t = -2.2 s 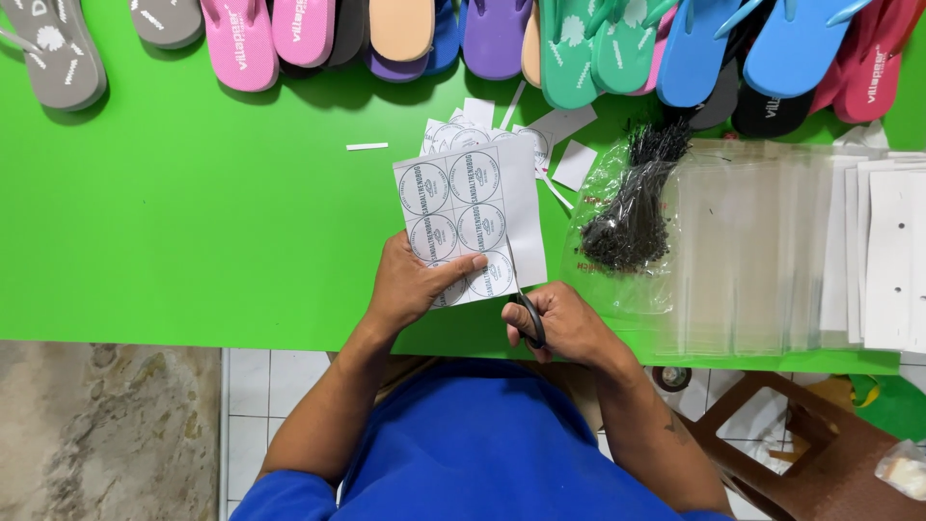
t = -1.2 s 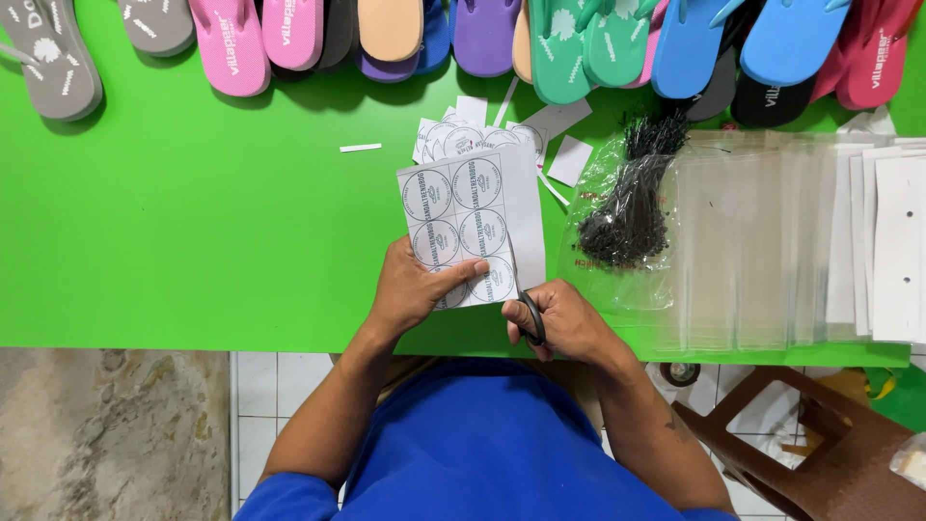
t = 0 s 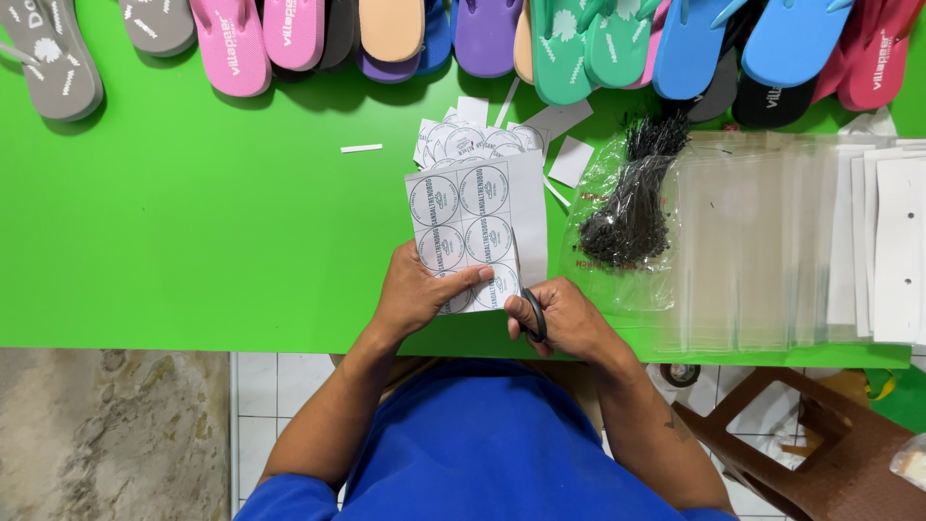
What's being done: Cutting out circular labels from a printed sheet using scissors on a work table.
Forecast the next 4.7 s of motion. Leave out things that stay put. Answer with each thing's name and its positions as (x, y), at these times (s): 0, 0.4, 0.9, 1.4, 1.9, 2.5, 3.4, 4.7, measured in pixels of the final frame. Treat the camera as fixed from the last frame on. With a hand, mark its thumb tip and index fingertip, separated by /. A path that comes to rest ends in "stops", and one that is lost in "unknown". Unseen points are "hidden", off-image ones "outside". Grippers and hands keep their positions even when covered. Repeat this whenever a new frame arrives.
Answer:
printed sheet of circular labels: (467, 234) (468, 234) (469, 235) (470, 241) (471, 241) (474, 252) (476, 252) (479, 259)
left hand: (494, 270)/(474, 260) (493, 269)/(474, 259) (494, 268)/(475, 259) (496, 276)/(475, 264) (495, 276)/(476, 265) (498, 287)/(481, 275) (499, 287)/(480, 275) (501, 294)/(484, 280)
right hand: (496, 296)/(513, 339) (497, 294)/(514, 338) (496, 298)/(517, 339) (499, 290)/(514, 335) (499, 291)/(517, 334) (502, 287)/(520, 333) (503, 290)/(521, 335) (503, 285)/(538, 332)

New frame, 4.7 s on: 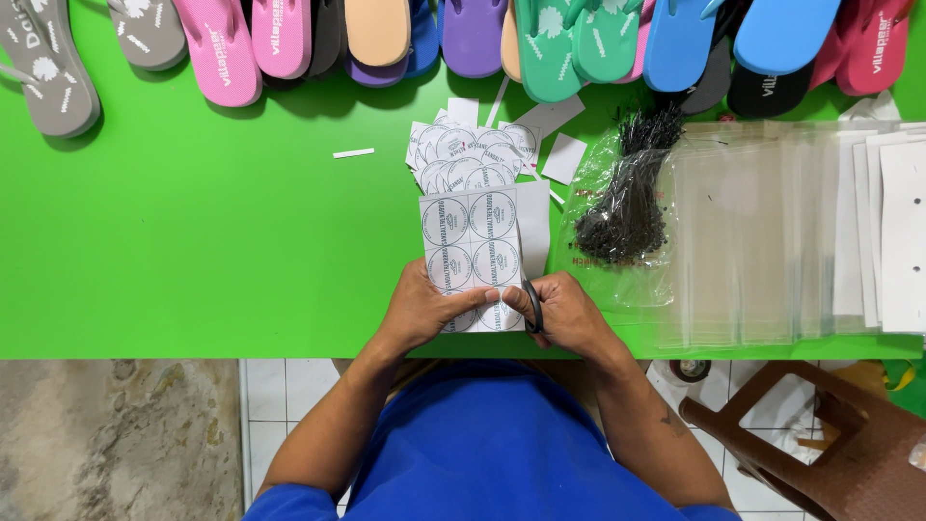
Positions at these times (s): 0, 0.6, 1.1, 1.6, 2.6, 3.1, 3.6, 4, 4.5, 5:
printed sheet of circular labels: (473, 260) (476, 266) (477, 264) (482, 268) (489, 273) (487, 269) (494, 275) (507, 236) (353, 184) (349, 190)
black-handled scissors: (528, 289) (530, 286) (531, 285) (533, 280) (536, 278) (535, 274) (539, 271) (552, 235) (580, 219) (548, 184)
wide blank white paper strip: (534, 230) (538, 232) (538, 230) (546, 231) (552, 233) (548, 228) (556, 230) (568, 194) (582, 169) (544, 133)
left hand: (496, 295)/(479, 281) (498, 299)/(482, 285) (502, 301)/(485, 284) (515, 308)/(496, 291) (519, 312)/(502, 295) (518, 307)/(501, 292) (522, 314)/(507, 297) (534, 278)/(514, 257) (401, 201)/(379, 194) (403, 213)/(381, 200)
right hand: (498, 286)/(535, 332) (500, 283)/(536, 329) (501, 280)/(535, 329) (504, 278)/(537, 324) (505, 275)/(538, 318) (504, 269)/(535, 313) (510, 266)/(539, 311) (523, 223)/(547, 277) (538, 219)/(531, 202) (511, 190)/(516, 148)

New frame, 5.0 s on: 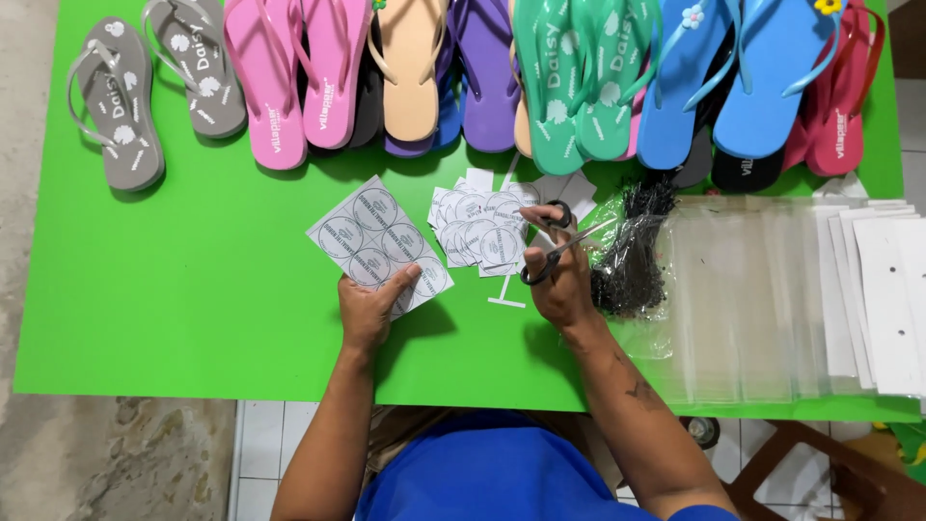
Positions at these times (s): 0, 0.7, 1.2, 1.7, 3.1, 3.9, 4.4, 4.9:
printed sheet of circular labels: (379, 246) (389, 242) (444, 265) (481, 263) (449, 230) (459, 224) stops
black-handled scissors: (558, 246) (550, 239) (582, 250) (580, 234) (541, 288) (527, 304) stops
wide blank white paper strip: (554, 203) (558, 224) (550, 239) stops
left hand: (426, 267)/(406, 256) (424, 250)/(414, 253) (463, 288)/(448, 284) (455, 265)/(459, 261) (506, 232)/(507, 267) (513, 242)/(510, 250) (511, 240)/(514, 242) (510, 239)/(511, 240)
right hand: (527, 250)/(529, 214) (516, 255)/(525, 213) (526, 252)/(539, 222) (536, 230)/(567, 219) (515, 295)/(518, 294) (503, 300)/(507, 324) stops

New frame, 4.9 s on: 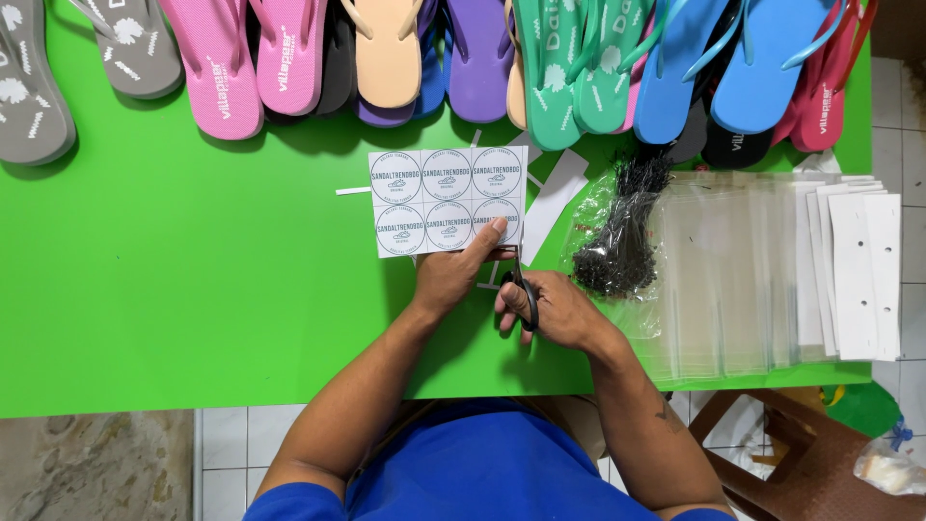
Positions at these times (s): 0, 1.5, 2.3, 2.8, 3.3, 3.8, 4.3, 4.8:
left hand: (508, 218)/(504, 218) (508, 218)/(506, 220) (516, 220)/(505, 222) (521, 218)/(509, 225) (522, 220)/(510, 226) (529, 219)/(511, 231) (541, 213)/(513, 229) (546, 211)/(512, 230)

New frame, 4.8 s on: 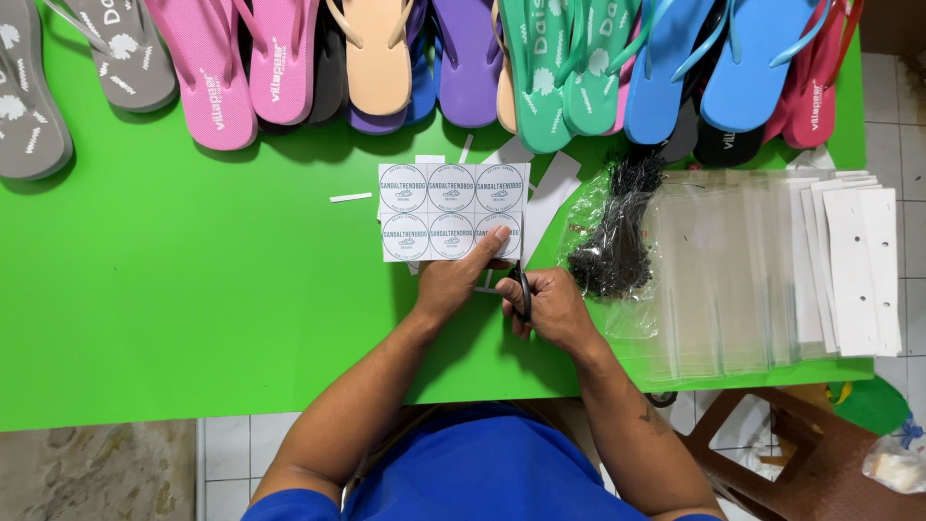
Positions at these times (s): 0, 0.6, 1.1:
left hand: (537, 214)/(506, 235) (525, 232)/(495, 258) (524, 225)/(498, 254)

